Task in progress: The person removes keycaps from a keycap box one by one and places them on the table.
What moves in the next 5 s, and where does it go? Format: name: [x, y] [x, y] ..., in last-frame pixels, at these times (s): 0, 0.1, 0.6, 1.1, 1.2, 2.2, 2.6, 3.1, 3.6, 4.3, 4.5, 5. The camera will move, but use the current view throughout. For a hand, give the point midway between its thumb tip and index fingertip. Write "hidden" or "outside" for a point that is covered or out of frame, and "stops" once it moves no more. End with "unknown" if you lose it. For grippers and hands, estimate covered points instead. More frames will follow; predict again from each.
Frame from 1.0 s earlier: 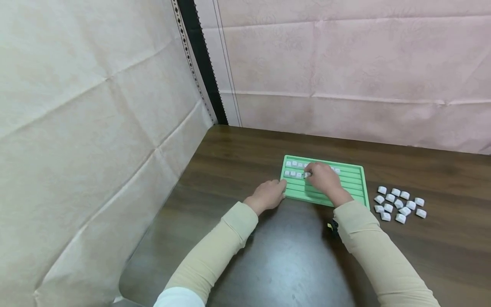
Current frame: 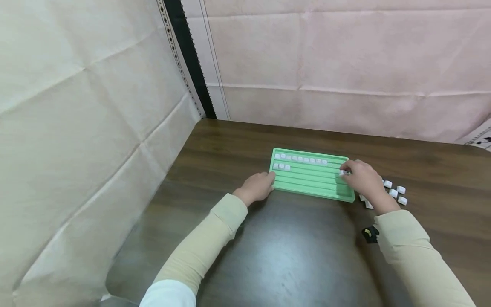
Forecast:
white keycap: [342, 173] [349, 174] [383, 187] [399, 203] [397, 203] stops
right hand: [339, 172] [346, 174] [380, 188] [395, 203] [394, 203] [375, 187] [337, 173] [310, 169] [291, 168] [285, 167] [285, 167] [292, 167]

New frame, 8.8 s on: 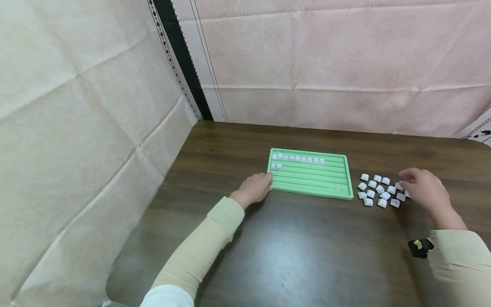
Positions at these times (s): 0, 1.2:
right hand: [397, 178] [321, 166]

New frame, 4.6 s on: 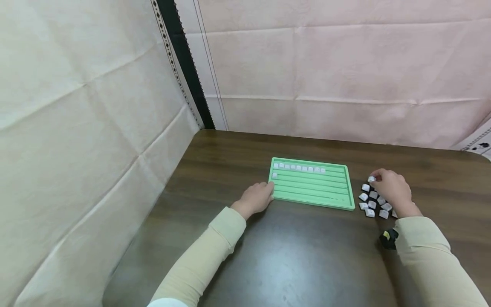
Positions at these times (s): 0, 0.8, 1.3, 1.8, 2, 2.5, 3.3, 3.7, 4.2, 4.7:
white keycap: [275, 175] [275, 175] [275, 175] [275, 175] [275, 175] [275, 175] [274, 174] [289, 171] [328, 167] [354, 171]
right hand: [370, 179] [372, 177] [344, 165] [304, 163] [293, 165] [273, 173] [272, 175] [287, 171] [325, 166] [353, 171]

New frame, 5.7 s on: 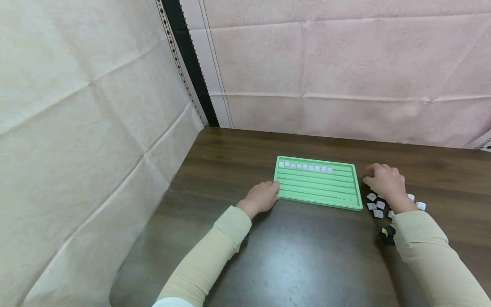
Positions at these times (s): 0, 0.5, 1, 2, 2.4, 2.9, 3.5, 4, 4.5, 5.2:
white keycap: [330, 170] [330, 170] [330, 170] [329, 170] [335, 169] [355, 170] [386, 176] [388, 181] stops
right hand: [364, 174] [347, 168] [327, 168] [327, 169] [334, 168] [353, 169] [385, 176] [389, 181] [385, 178] [351, 167]

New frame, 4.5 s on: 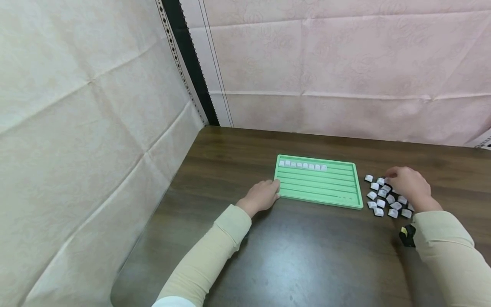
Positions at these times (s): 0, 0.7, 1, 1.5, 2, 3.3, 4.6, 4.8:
white keycap: [324, 167] [324, 167] [324, 167] [324, 167] [324, 168] [383, 169] [398, 182] [398, 182]
right hand: [385, 177] [351, 165] [338, 166] [322, 167] [322, 168] [380, 169] [400, 181] [402, 177]

